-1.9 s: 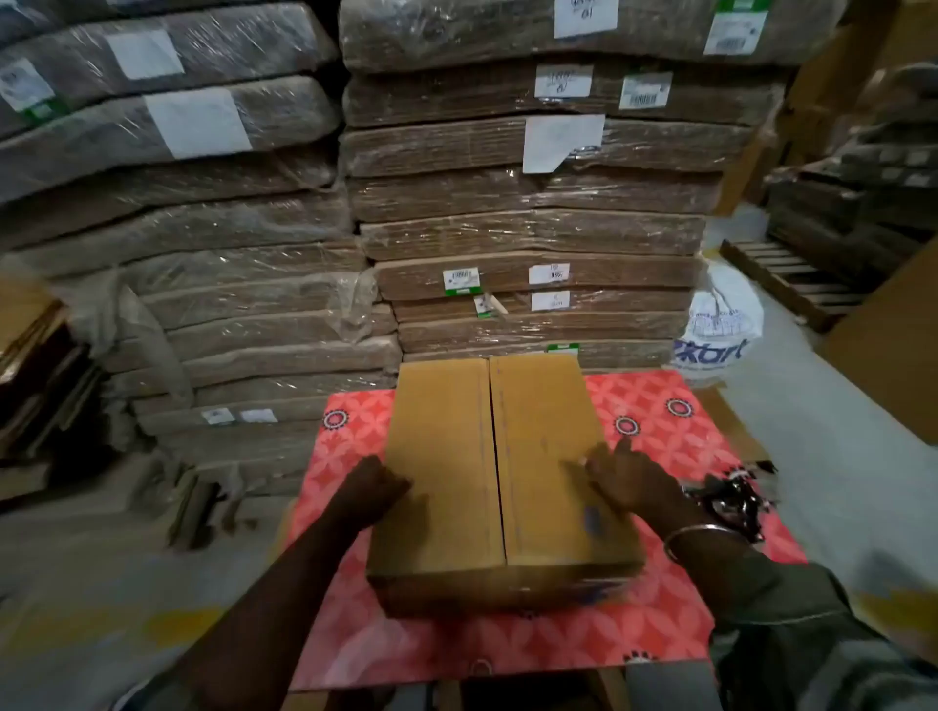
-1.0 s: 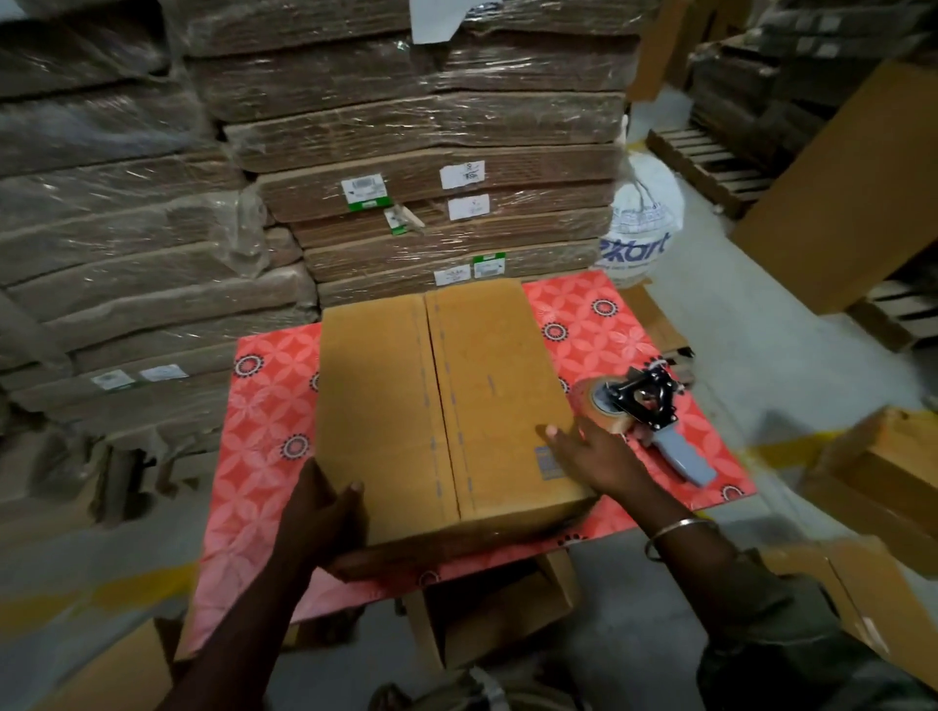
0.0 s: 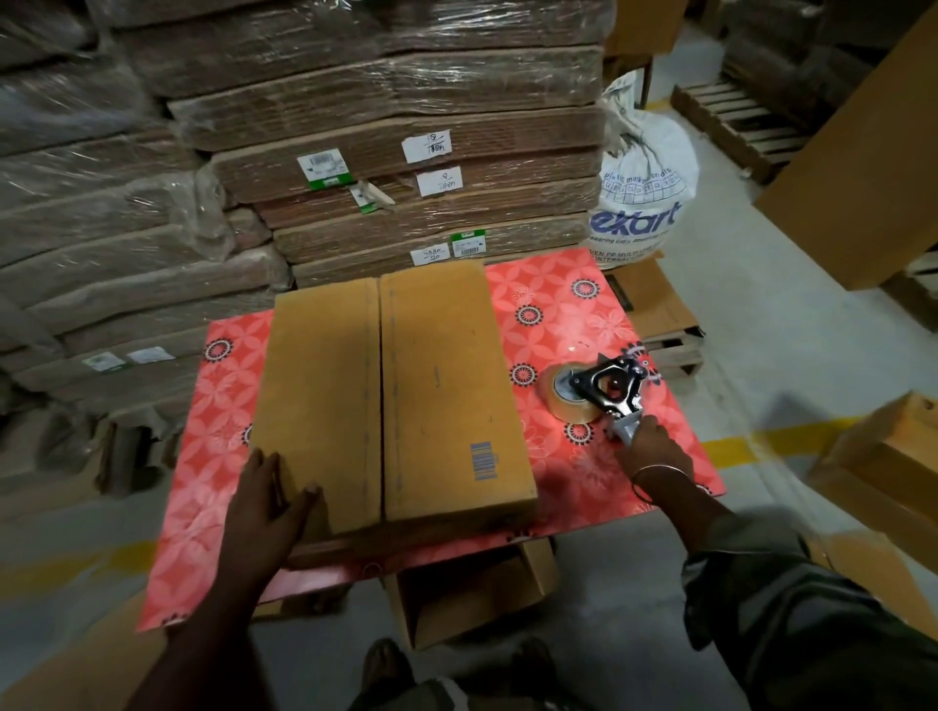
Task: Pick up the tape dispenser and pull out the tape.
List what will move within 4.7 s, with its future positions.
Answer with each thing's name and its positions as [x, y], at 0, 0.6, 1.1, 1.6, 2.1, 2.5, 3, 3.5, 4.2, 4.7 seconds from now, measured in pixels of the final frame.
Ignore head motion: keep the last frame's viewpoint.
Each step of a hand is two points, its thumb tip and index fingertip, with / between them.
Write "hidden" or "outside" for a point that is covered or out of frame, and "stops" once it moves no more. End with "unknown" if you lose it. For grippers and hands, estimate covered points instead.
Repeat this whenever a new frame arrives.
brown cardboard box: [388, 408] [434, 412] stops
tape dispenser with grey handle and clear tape roll: [604, 391] [519, 259] [313, 187] [245, 167] [233, 159] [238, 158] [265, 160] [285, 161] [299, 166] [290, 181]
left hand: [315, 492]/[278, 458] [290, 436]/[283, 403] [328, 311]/[330, 277] [342, 256]/[342, 231] [347, 256]/[346, 252] [356, 251]/[352, 258] [364, 255]/[360, 253] [385, 256]/[388, 251] [384, 272]/[377, 273] [384, 279]/[385, 278]
right hand: [615, 444]/[646, 432] [557, 325]/[566, 335] [394, 252]/[388, 270] [340, 236]/[338, 255] [327, 230]/[326, 247] [327, 227]/[326, 243] [342, 229]/[342, 244] [356, 241]/[351, 251] [367, 247]/[361, 260] [350, 262]/[358, 283]

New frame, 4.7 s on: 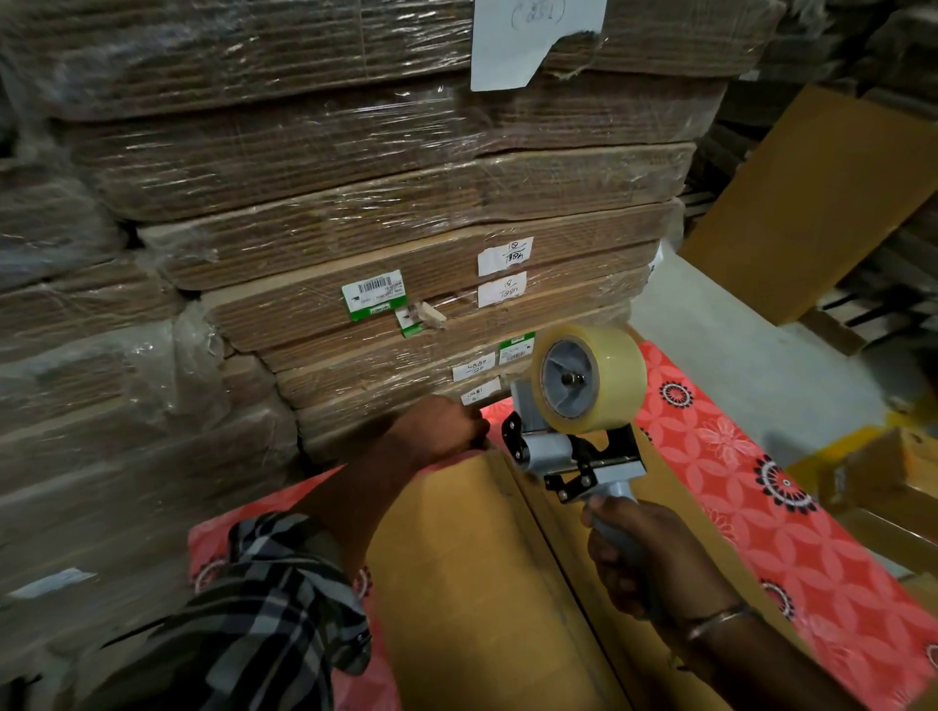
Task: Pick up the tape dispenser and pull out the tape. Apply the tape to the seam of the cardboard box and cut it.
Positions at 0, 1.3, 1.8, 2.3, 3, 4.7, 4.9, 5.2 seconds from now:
tape dispenser with grey handle and clear tape roll: [582, 432] [574, 455] [586, 485] [706, 624] [709, 645] hidden outside outside
left hand: [488, 439]/[477, 431] [490, 460]/[486, 471] [483, 476]/[493, 466] [490, 469]/[509, 444] [515, 475]/[531, 448] [575, 533]/[561, 469] [659, 680]/[633, 587] outside/[665, 710]
right hand: [593, 504]/[582, 520] [578, 535]/[571, 546] [593, 552]/[588, 565] outside outside unknown

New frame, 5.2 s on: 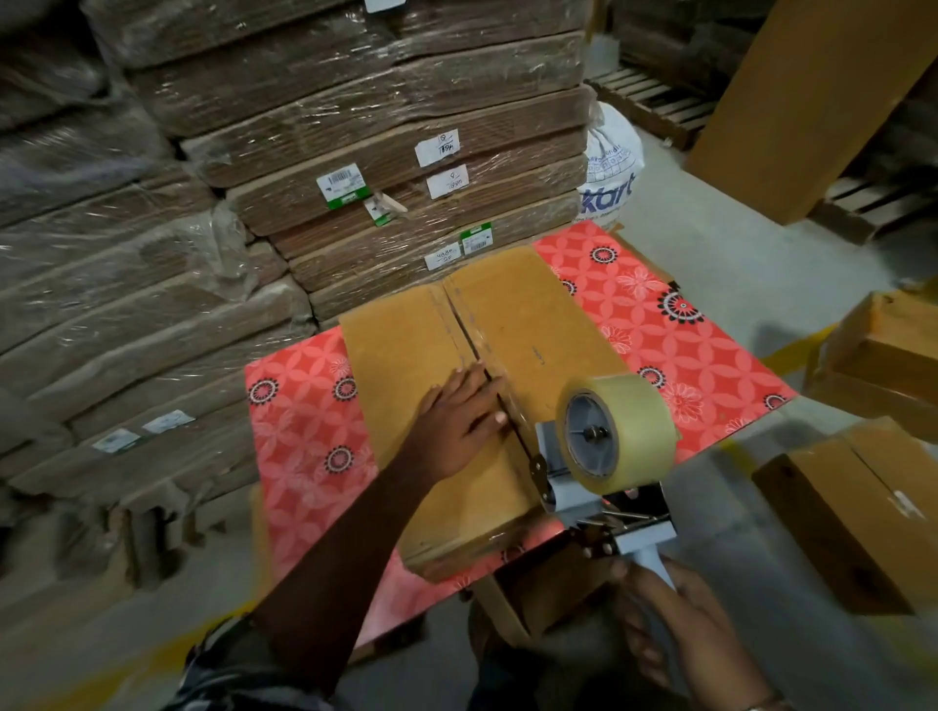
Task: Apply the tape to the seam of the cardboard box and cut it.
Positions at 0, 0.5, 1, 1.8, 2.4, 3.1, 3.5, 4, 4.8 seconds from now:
brown cardboard box: [490, 396] [490, 396] [496, 397] [499, 364] stops
tape dispenser with grey handle and clear tape roll: [608, 487] [606, 490] [604, 487] [611, 471] [613, 472] [632, 517] [609, 524] [740, 405] [687, 359]
left hand: [500, 415]/[500, 376] [518, 442]/[498, 382] [546, 525]/[515, 423] [546, 471]/[537, 389] [546, 466]/[538, 397] stops
right hand: [598, 574]/[608, 591] [611, 578]/[615, 597] [612, 578]/[609, 594] [622, 553]/[629, 570] [630, 555]/[635, 571] [655, 603]/[667, 627] [621, 604]/[629, 630] [748, 456]/[748, 484] [708, 396]/[723, 393]

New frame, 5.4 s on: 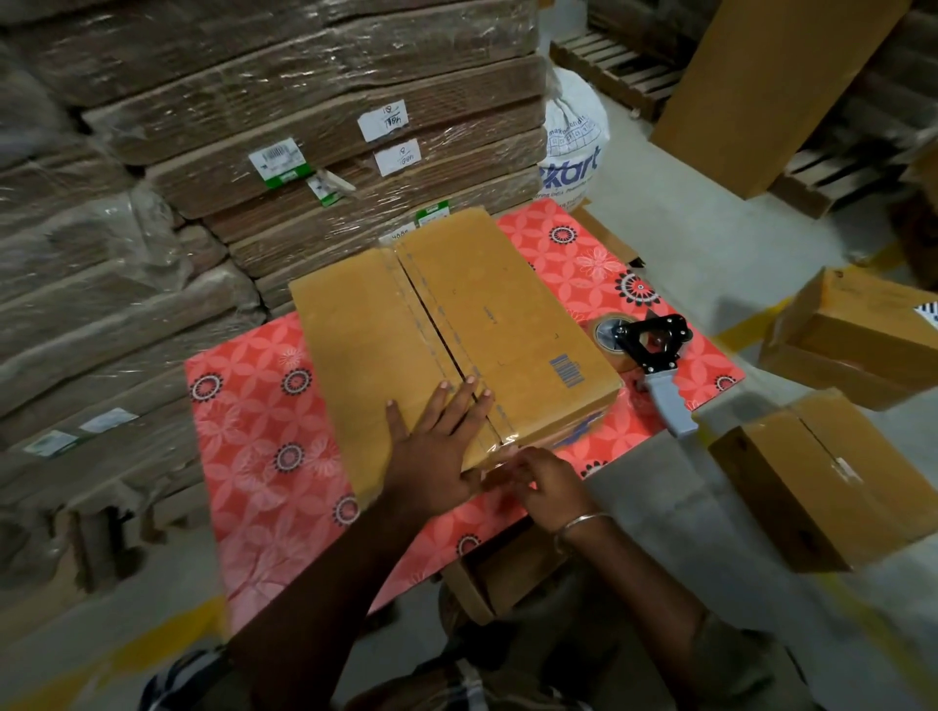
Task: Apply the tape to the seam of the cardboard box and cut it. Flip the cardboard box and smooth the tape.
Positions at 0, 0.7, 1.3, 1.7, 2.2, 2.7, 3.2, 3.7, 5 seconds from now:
brown cardboard box: [450, 352] [448, 360] [416, 366] [413, 373] [413, 375] [418, 373] [415, 367] stops
left hand: [491, 468]/[485, 391] [368, 399]/[312, 375] [389, 445]/[363, 420] [364, 456]/[317, 419] [350, 427]/[286, 396] [355, 431]/[307, 395] [352, 419]/[299, 386] [355, 422]/[296, 383] [358, 413]/[299, 391]
right hand: [516, 481]/[504, 471] [541, 351]/[581, 326] [476, 322]/[532, 301] [464, 345]/[531, 308] [425, 424]/[413, 372] [375, 380]/[380, 333] [316, 302]/[332, 265] [307, 267]/[331, 269] [403, 353]/[445, 267]

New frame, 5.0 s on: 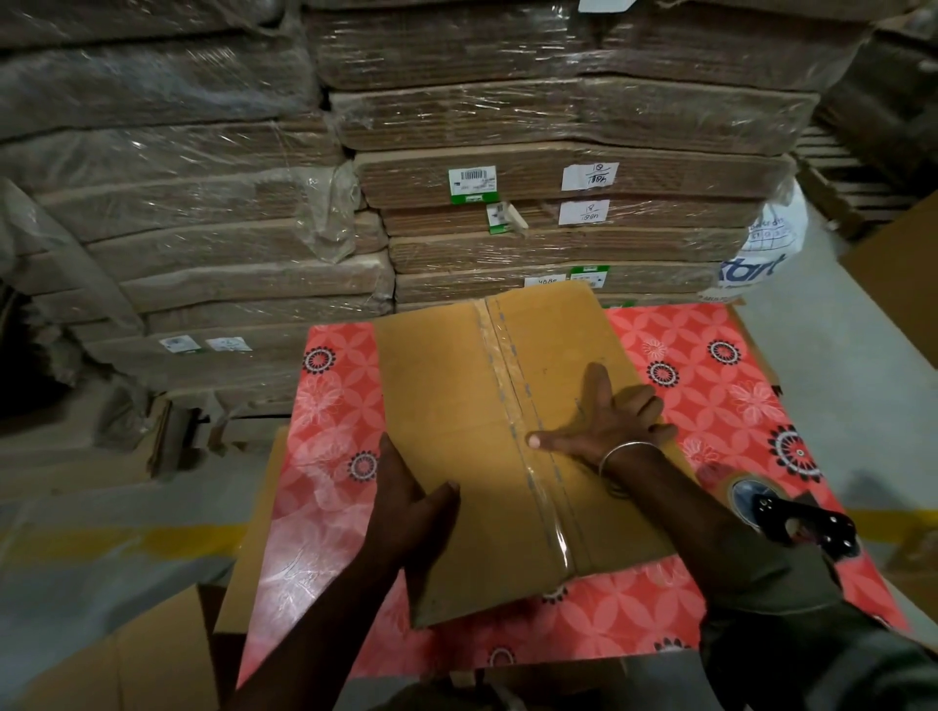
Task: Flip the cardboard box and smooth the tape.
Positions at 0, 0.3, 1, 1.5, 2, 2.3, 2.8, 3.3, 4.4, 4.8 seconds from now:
brown cardboard box: [528, 437] [530, 436] [532, 440] [533, 443] [531, 443] [533, 445] [531, 438] [512, 415] [496, 447] [496, 444]
left hand: [456, 480]/[407, 426] [460, 478]/[407, 425] [463, 482]/[408, 429] [463, 479]/[400, 427] [463, 480]/[394, 424] [454, 470]/[379, 414] [435, 348]/[411, 322] [378, 448]/[346, 436] [403, 528]/[362, 480] [556, 553]/[532, 493]
right hand: [528, 443]/[602, 362] [525, 445]/[600, 364] [503, 443]/[521, 385] [455, 371]/[485, 328] [437, 309]/[467, 296] [544, 387]/[539, 387] [528, 596]/[527, 607] [645, 486]/[641, 488] [759, 551]/[760, 546] [760, 623]/[801, 632]

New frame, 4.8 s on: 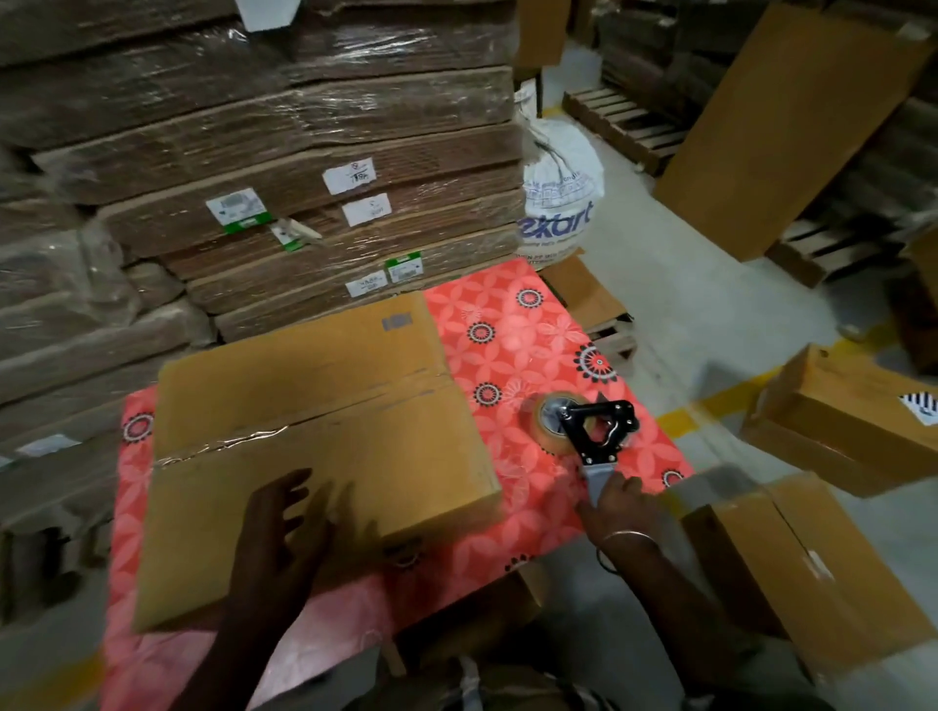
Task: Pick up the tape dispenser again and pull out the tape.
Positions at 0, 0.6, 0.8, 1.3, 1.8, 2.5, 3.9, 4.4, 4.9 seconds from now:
tape dispenser with grey handle and clear tape roll: [589, 431] [599, 377] [564, 316] [453, 279] [442, 269] [452, 209] [466, 232] [456, 250] [447, 267]
left hand: [332, 520]/[312, 476] [330, 497]/[321, 462] [348, 446]/[346, 421] [425, 348]/[416, 305] [407, 340]/[407, 330] [417, 282]/[418, 279] [416, 288]/[405, 296] [412, 289]/[402, 287] [399, 300]/[403, 279]
right hand: [575, 513]/[614, 507] [596, 436]/[598, 434] [564, 398]/[553, 383] [446, 372]/[438, 360] [431, 359]/[421, 347] [436, 282]/[427, 273] [438, 286]/[429, 285] unknown

